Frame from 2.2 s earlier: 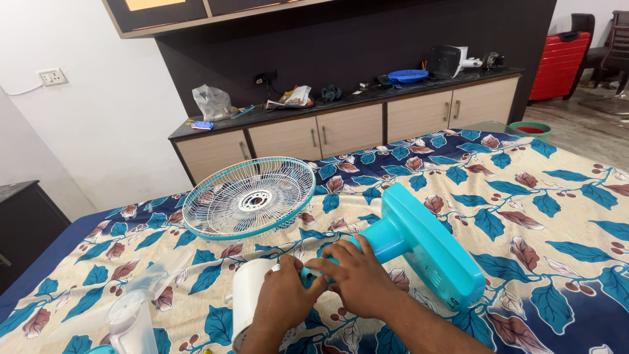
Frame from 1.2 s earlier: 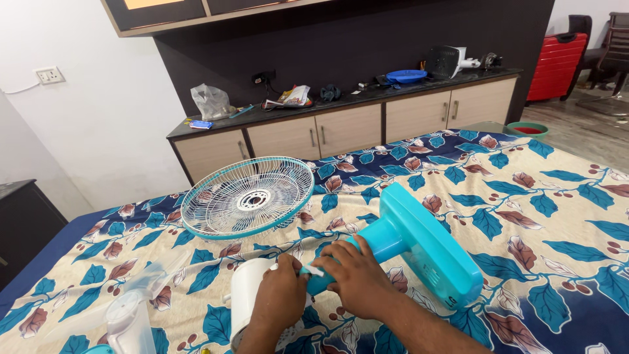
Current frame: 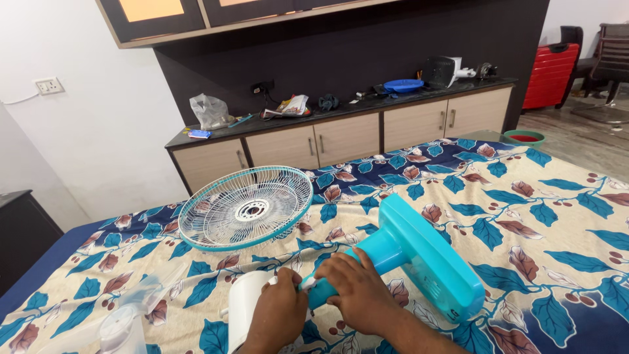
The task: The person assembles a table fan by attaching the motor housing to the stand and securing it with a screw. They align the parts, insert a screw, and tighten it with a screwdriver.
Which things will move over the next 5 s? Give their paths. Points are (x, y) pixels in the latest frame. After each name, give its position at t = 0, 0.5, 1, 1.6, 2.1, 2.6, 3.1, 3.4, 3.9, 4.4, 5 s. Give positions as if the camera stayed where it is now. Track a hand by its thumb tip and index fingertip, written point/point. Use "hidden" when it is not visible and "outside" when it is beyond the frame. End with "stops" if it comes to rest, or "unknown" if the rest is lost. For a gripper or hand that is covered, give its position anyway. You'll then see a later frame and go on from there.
turquoise fan stand: (401, 254) (400, 253) (401, 254) (402, 255) (402, 256) (398, 251) (398, 251) (401, 255) (397, 253) (407, 253) (407, 267)
white fan motor housing: (247, 309) (246, 309) (246, 312) (247, 312) (248, 314) (251, 309) (261, 324) (261, 324) (259, 330) (265, 336) (262, 337)
left hand: (305, 294)/(295, 281) (306, 287)/(295, 278) (303, 289)/(295, 274) (309, 295)/(296, 280) (301, 298)/(298, 275) (284, 317)/(284, 299) outside outside (221, 329)/(218, 314) (222, 327)/(232, 331) (220, 325)/(228, 334)
right hand: (329, 304)/(319, 276) (327, 302)/(323, 287) (328, 303)/(326, 287) (329, 306)/(317, 273) (331, 307)/(329, 286) (341, 331)/(343, 306) (425, 353)/(458, 335) (438, 325)/(487, 285) (445, 319)/(477, 299) (461, 311)/(492, 295) (456, 316)/(488, 302)

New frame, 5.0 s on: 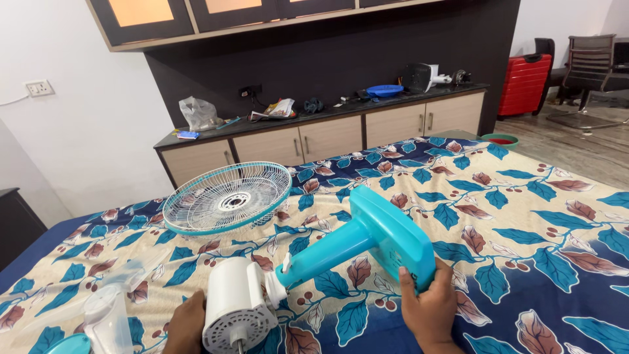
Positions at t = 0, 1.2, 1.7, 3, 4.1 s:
turquoise fan stand: (366, 236) (383, 237) stops
white fan motor housing: (238, 303) (262, 327) (269, 344) (255, 331) (253, 334)
white wing knob screw: (286, 263) (286, 263) (286, 263) (308, 278) (306, 277)
left hand: (200, 294)/(207, 304) (218, 317)/(211, 318) (276, 299)/(266, 278) (290, 304)/(291, 286) (288, 302)/(288, 279)
right hand: (401, 270)/(429, 258) (423, 262)/(468, 240) (309, 299)/(309, 259) (317, 305)/(315, 268) (315, 303)/(316, 285)

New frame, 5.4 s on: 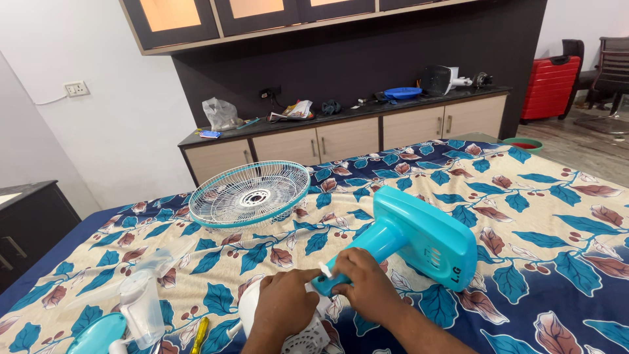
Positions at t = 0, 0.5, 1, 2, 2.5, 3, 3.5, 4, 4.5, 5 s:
left hand: (312, 299)/(317, 275) (311, 292)/(311, 271) (312, 295)/(318, 275) (314, 293)/(310, 261) (313, 293)/(311, 266) (312, 293)/(310, 268) (312, 293)/(314, 271) (313, 296)/(309, 259) (253, 278)/(252, 267) (243, 337)/(224, 311)
right hand: (332, 295)/(332, 273) (332, 293)/(338, 271) (334, 295)/(324, 261) (333, 295)/(335, 275) (333, 293)/(331, 257) (332, 294)/(333, 265) (332, 294)/(323, 257) (332, 292)/(334, 279) (358, 298)/(364, 276) (367, 289)/(377, 291)

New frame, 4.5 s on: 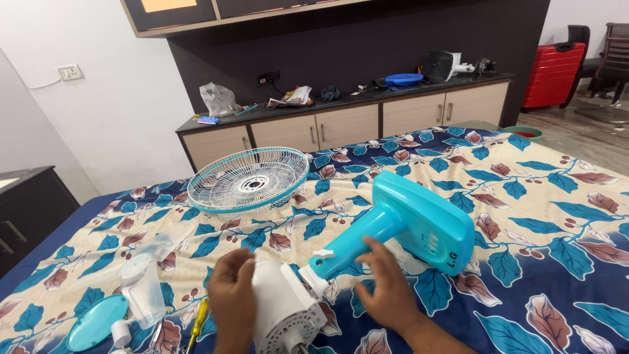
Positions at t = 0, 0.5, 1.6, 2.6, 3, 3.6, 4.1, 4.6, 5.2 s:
yellow-handled screwdriver: (199, 324) (199, 324) (155, 327) (198, 305) (207, 297) (198, 309) stops
left hand: (250, 262)/(249, 252) (241, 320)/(222, 295) (154, 347)/(148, 347) (193, 320)/(186, 325) (220, 285)/(217, 280) (312, 299)/(305, 267) (311, 298)/(306, 268) (262, 315)/(246, 271) (233, 298)/(234, 295)
right hand: (354, 281)/(361, 261) (363, 273)/(373, 275) (361, 284)/(370, 283) (359, 284)/(368, 284) (359, 274)/(360, 253) (328, 266)/(323, 254) (310, 257)/(319, 249) (332, 260)/(316, 250) (319, 260)/(311, 248)

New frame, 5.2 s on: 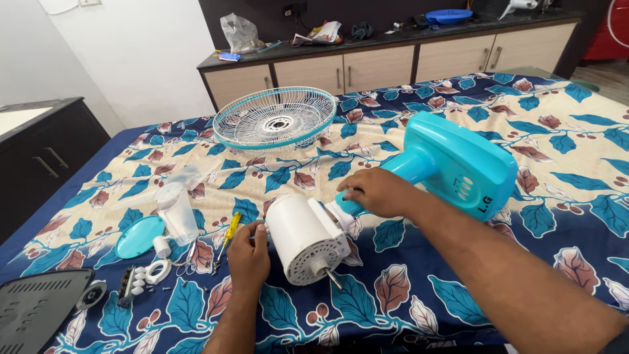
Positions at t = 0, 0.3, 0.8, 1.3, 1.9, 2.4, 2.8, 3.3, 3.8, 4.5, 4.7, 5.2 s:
left hand: (262, 226)/(262, 224) (262, 226)/(263, 235) stops
right hand: (345, 197)/(338, 186) (344, 200)/(350, 191) (354, 193)/(342, 179) (353, 181)/(363, 189) (341, 195)/(359, 196) (364, 211)/(345, 182) (360, 212)/(359, 191) (360, 211)/(354, 185) (357, 208)/(361, 197) (352, 214)/(357, 188) (351, 215)/(361, 195) (353, 215)/(357, 200)

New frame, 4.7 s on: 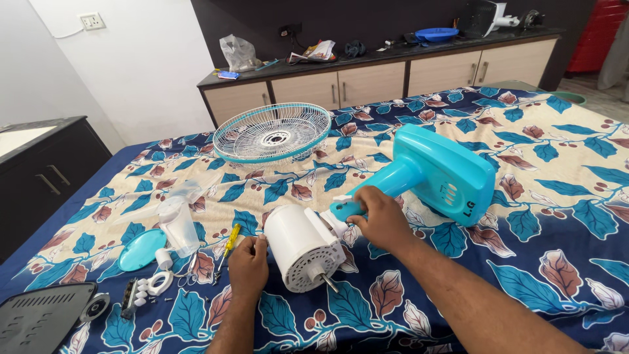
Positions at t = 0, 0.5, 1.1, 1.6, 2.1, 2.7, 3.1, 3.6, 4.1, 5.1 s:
left hand: (262, 235)/(264, 246) (262, 236)/(265, 246) (263, 235)/(265, 245) (263, 235)/(265, 246) (262, 235)/(265, 246) (262, 235)/(265, 245) (263, 235)/(265, 245) (262, 235)/(265, 246) (261, 235)/(264, 245) (216, 229)/(212, 231)
right hand: (348, 221)/(356, 202) (350, 222)/(353, 207) (349, 222)/(350, 202) (349, 222)/(356, 208) (350, 220)/(350, 202) (363, 221)/(354, 190) (351, 223)/(352, 212) (349, 224)/(338, 196) (340, 204)/(338, 200) (349, 195)/(351, 183)

